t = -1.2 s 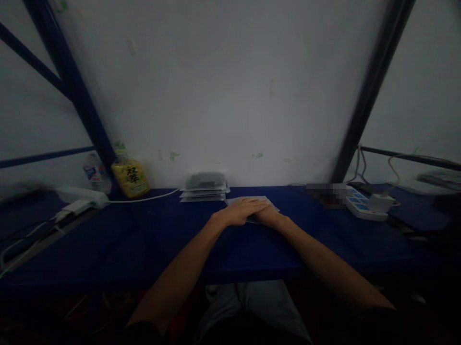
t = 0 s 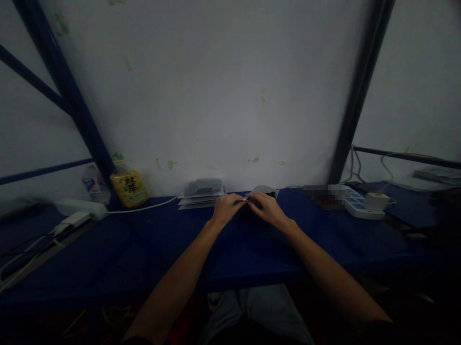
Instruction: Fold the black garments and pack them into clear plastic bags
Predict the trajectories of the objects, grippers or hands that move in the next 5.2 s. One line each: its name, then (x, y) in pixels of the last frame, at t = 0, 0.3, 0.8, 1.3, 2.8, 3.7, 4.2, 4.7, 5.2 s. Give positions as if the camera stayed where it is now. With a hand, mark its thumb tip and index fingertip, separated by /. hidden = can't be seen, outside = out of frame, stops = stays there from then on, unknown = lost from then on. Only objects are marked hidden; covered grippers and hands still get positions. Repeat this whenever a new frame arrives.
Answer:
black garment: (254, 209) (254, 208) (248, 204) (246, 199) (245, 223) (247, 216) (243, 205) (244, 199) (245, 198)
clear plastic bag: (258, 199) (259, 198) (248, 201) (245, 198) (245, 223) (247, 216) (243, 203) (244, 197) (245, 196)
left hand: (245, 202)/(245, 200) (247, 202)/(250, 201) (243, 196)/(247, 195) (233, 189)/(235, 191) (255, 228)/(254, 215) (256, 221)/(250, 204) (252, 213)/(249, 205) (244, 205)/(247, 196) (242, 198)/(247, 195)
right hand: (251, 203)/(246, 197) (251, 201)/(246, 198) (250, 192)/(250, 191) (258, 185)/(258, 184) (249, 218)/(243, 212) (252, 210)/(252, 202) (254, 199)/(253, 199) (250, 198)/(250, 197) (246, 197)/(245, 197)

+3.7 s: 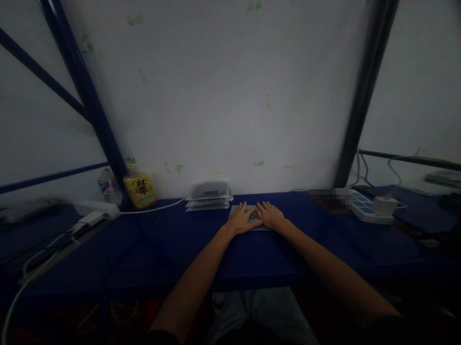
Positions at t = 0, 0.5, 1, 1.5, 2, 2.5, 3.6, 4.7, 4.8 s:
black garment: (252, 218) (248, 207) (249, 202) stops
clear plastic bag: (252, 218) (248, 205) (249, 200) stops
left hand: (262, 223)/(256, 207) (257, 215)/(254, 207) (249, 208)/(252, 199) (248, 201)/(253, 197) (248, 201)/(252, 198) (248, 201)/(252, 197) (247, 206)/(250, 199) (248, 209)/(249, 205) (249, 209)/(250, 206)
right hand: (258, 213)/(257, 205) (259, 201)/(258, 201) (255, 201)/(256, 199) (251, 199)/(250, 200) (251, 198)/(250, 200) (251, 198)/(250, 199) (252, 204)/(251, 200) (258, 207)/(255, 207) (260, 208)/(257, 208)

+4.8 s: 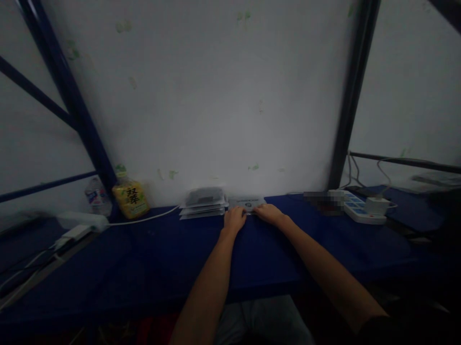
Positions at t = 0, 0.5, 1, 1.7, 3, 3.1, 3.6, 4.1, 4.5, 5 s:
black garment: (246, 205) (250, 206) (252, 203) (256, 208) (258, 201) (258, 201) (255, 205) (259, 210) (261, 213) (262, 232)
clear plastic bag: (246, 204) (250, 204) (251, 201) (254, 205) (259, 200) (259, 200) (257, 201) (261, 205) stops
left hand: (246, 215)/(247, 212) (249, 214)/(249, 210) (247, 199)/(248, 199) (259, 202)/(258, 199) (241, 197)/(241, 196) (242, 197)/(242, 196) (245, 201)/(246, 200) (255, 211)/(254, 205) (252, 212)/(254, 210) (252, 217)/(246, 211)
right hand: (257, 213)/(254, 213) (262, 213)/(254, 211) (271, 193)/(270, 192) (263, 201)/(262, 200) (282, 188)/(282, 188) (281, 189)/(281, 187) (263, 203)/(258, 200) (265, 212)/(255, 207) (268, 217)/(268, 220) (268, 217)/(270, 228)

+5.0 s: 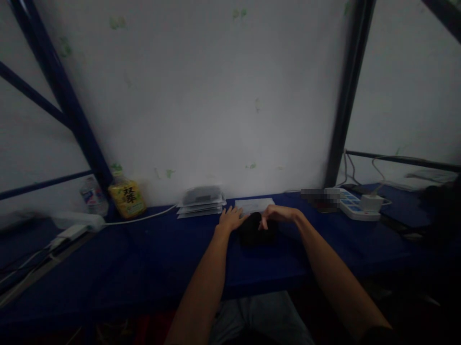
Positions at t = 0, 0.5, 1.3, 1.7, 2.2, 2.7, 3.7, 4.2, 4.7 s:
black garment: (258, 230) (261, 239) (257, 234) (263, 234) (241, 243) (241, 254) (231, 254) (227, 250) (227, 250)
clear plastic bag: (254, 205) (240, 203) stops
clear plastic bag: (202, 194) (202, 194) (202, 194) (202, 194) (202, 194) (202, 194) (202, 194) (203, 194) (215, 202)
black garment: hidden hidden hidden hidden hidden hidden hidden (203, 194) (216, 203)
left hand: (248, 215)/(243, 210) (246, 213)/(246, 213) (250, 210)/(252, 210) (242, 239)/(250, 224) (234, 268)/(239, 245) (204, 278)/(216, 261) (222, 263)/(224, 239) (197, 205)/(205, 196) (209, 207)/(215, 202)
right hand: (264, 216)/(266, 226) (252, 227)/(246, 228) (259, 200)/(265, 206) (270, 202)/(279, 211) (258, 247)/(253, 242) (286, 244)/(274, 233) (247, 256)/(237, 230) (236, 226)/(239, 225) (237, 212)/(235, 198)

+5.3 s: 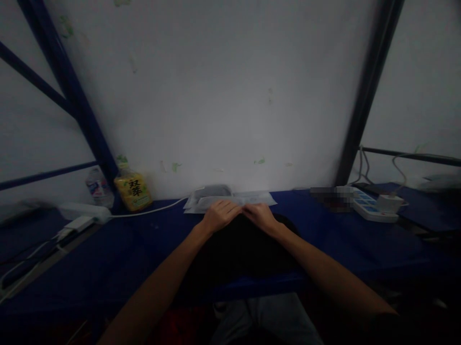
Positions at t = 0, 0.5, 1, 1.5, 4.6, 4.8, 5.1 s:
clear plastic bag: (230, 203) (233, 197) (236, 198) (243, 196) (258, 200) stops
black garment: (230, 204) (233, 198) (236, 201) (244, 204) (227, 249) (222, 255) (233, 247)
left hand: (240, 213)/(240, 211) (213, 195)/(212, 194) (225, 200)/(226, 197) (237, 205)/(240, 199) unknown
right hand: (243, 212)/(243, 213) (258, 196)/(261, 199) (248, 203)/(245, 200) (245, 207)/(242, 200) (224, 244)/(221, 243) (220, 237)/(227, 244) (260, 216)/(262, 228)

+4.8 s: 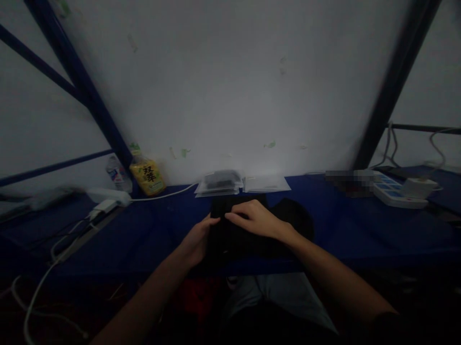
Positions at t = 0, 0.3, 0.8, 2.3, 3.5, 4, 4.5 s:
black garment: (230, 235) (241, 228) (241, 237) (248, 237) (248, 241) (251, 242) (239, 227)
left hand: (222, 222)/(227, 211) (208, 242)/(204, 213) (215, 248)/(218, 221) (210, 264)/(212, 241) (207, 263)/(209, 263) (208, 258)/(220, 250) (209, 208)/(211, 207)
right hand: (228, 218)/(235, 225) (268, 199)/(270, 211) (264, 234)/(261, 221) (295, 237)/(286, 230) (286, 265)/(277, 256) (295, 265)/(287, 258) (275, 220)/(266, 219)

